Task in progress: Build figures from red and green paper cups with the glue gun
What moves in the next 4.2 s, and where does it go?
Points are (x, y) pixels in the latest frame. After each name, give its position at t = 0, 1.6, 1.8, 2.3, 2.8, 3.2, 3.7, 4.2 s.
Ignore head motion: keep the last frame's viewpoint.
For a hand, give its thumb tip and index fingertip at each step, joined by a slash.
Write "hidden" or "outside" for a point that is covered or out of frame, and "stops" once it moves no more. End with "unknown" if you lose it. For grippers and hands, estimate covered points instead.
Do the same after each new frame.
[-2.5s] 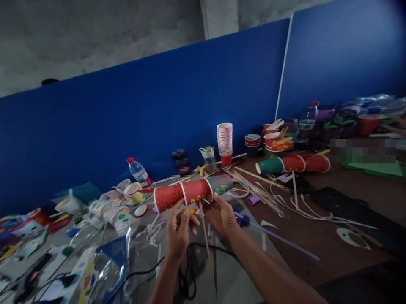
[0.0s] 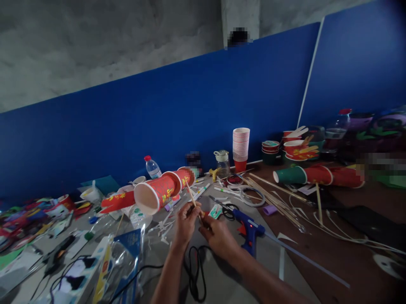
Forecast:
red and green paper cup figure on a wooden stick: (171, 183) (165, 188) (164, 190) (168, 192) (175, 195) (178, 197) (179, 195) (180, 192)
left hand: (201, 207)/(201, 207) (177, 202)/(177, 190) (178, 204)/(178, 193) (179, 205)/(179, 193) (184, 207)/(184, 195) (187, 208)/(185, 195) (189, 209)/(190, 196) (189, 207)/(188, 193)
right hand: (202, 229)/(198, 225) (194, 244)/(194, 247) (194, 246)/(194, 248) (197, 244)/(192, 233) (207, 241)/(198, 220) (212, 236)/(198, 224) (217, 222)/(203, 226) (279, 225)/(271, 224)

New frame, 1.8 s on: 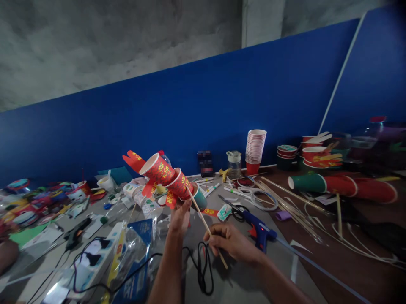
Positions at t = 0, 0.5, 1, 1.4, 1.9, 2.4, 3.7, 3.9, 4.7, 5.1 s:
red and green paper cup figure on a wooden stick: (179, 183) (182, 186) (188, 189) (191, 191) (192, 190) (193, 187) (197, 190) (199, 190) (204, 194) (194, 188)
left hand: (192, 198)/(191, 187) (192, 199)/(191, 188) (197, 201)/(196, 191) (200, 203)/(197, 190) (202, 204)/(202, 192) (201, 202)/(200, 189) (205, 205)/(201, 193) (206, 204)/(201, 193) (211, 210)/(204, 191) (204, 202)/(196, 190)
right hand: (207, 239)/(205, 242) (209, 238)/(203, 228) (220, 236)/(210, 216) (227, 232)/(211, 219) (231, 219)/(215, 222) (295, 230)/(285, 229) (234, 229)/(224, 208) (232, 227)/(222, 210) (234, 224)/(223, 212) (267, 212)/(260, 204)

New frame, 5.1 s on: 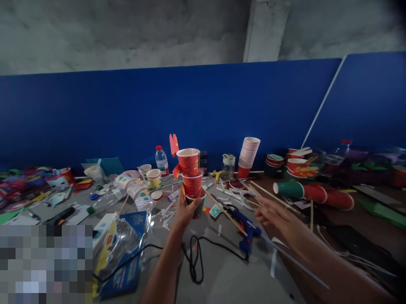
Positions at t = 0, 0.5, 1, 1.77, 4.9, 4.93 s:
blue hot glue gun: (247, 227) (247, 227) (249, 227) (293, 223) (231, 202) (231, 202)
right hand: (259, 208)/(251, 203) (260, 231)/(264, 243) (244, 235)/(248, 238) (278, 237)/(276, 229) (223, 209)/(219, 206) (223, 209)/(219, 206)

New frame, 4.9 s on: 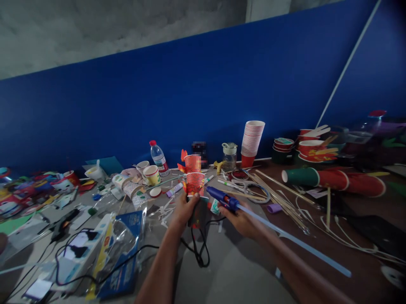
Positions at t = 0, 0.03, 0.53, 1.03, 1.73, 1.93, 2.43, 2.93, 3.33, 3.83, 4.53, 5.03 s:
right hand: (221, 207)/(217, 203) (221, 207)/(217, 203) (219, 206)/(217, 204) (219, 205)/(216, 204) (219, 206)/(217, 207) (218, 207)/(215, 204) (219, 207)/(215, 202) (218, 207)/(214, 198) (219, 208)/(215, 198) (221, 209)/(216, 201) (221, 209)/(213, 194) (222, 210)/(212, 193)

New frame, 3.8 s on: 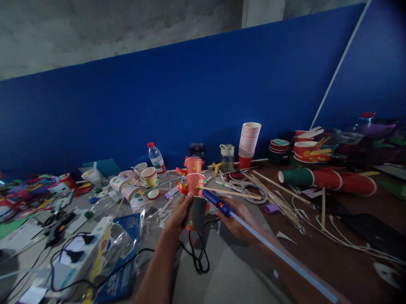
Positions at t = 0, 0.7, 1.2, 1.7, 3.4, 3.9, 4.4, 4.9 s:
red and green paper cup figure on a wooden stick: (195, 185) (196, 185) (195, 185) (196, 185) (184, 182) (178, 181) (192, 189) (198, 193)
blue hot glue gun: (219, 203) (220, 204) (219, 203) (220, 204) (239, 199) (248, 194) (239, 200) (231, 203)
left hand: (194, 192)/(197, 199) (194, 192)/(199, 198) (194, 192)/(198, 199) (192, 192)/(199, 197) (178, 193)/(187, 193) (170, 190)/(184, 190) (182, 197)/(194, 195) (186, 200)/(194, 197)
right hand: (219, 210)/(214, 203) (219, 211)/(212, 195) (220, 211)/(210, 194) (221, 211)/(212, 195) (230, 208)/(224, 209) (242, 202)/(231, 203) (233, 208)/(229, 213) (222, 213)/(223, 213)

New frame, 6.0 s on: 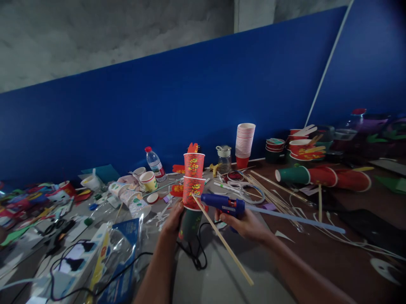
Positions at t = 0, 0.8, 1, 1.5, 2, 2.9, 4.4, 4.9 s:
red and green paper cup figure on a wooden stick: (193, 193) (196, 193) (190, 189) (182, 185) (190, 189) (197, 189) (258, 135) (278, 128)
blue hot glue gun: (227, 205) (231, 202) (239, 190) (242, 197) (266, 221) (262, 235) stops
left hand: (183, 202)/(192, 197) (188, 203)/(192, 198) (182, 198)/(190, 197) (173, 197)/(183, 196) (183, 201)/(189, 195) (194, 204)/(193, 191) (185, 194)/(189, 196) (187, 195)/(191, 198)
right hand: (218, 216)/(217, 217) (223, 212)/(221, 213) (234, 193)/(228, 193) (241, 194)/(237, 195) (259, 214)/(259, 219) (264, 235)/(266, 256) (277, 188)/(270, 184) (290, 174)/(284, 172)

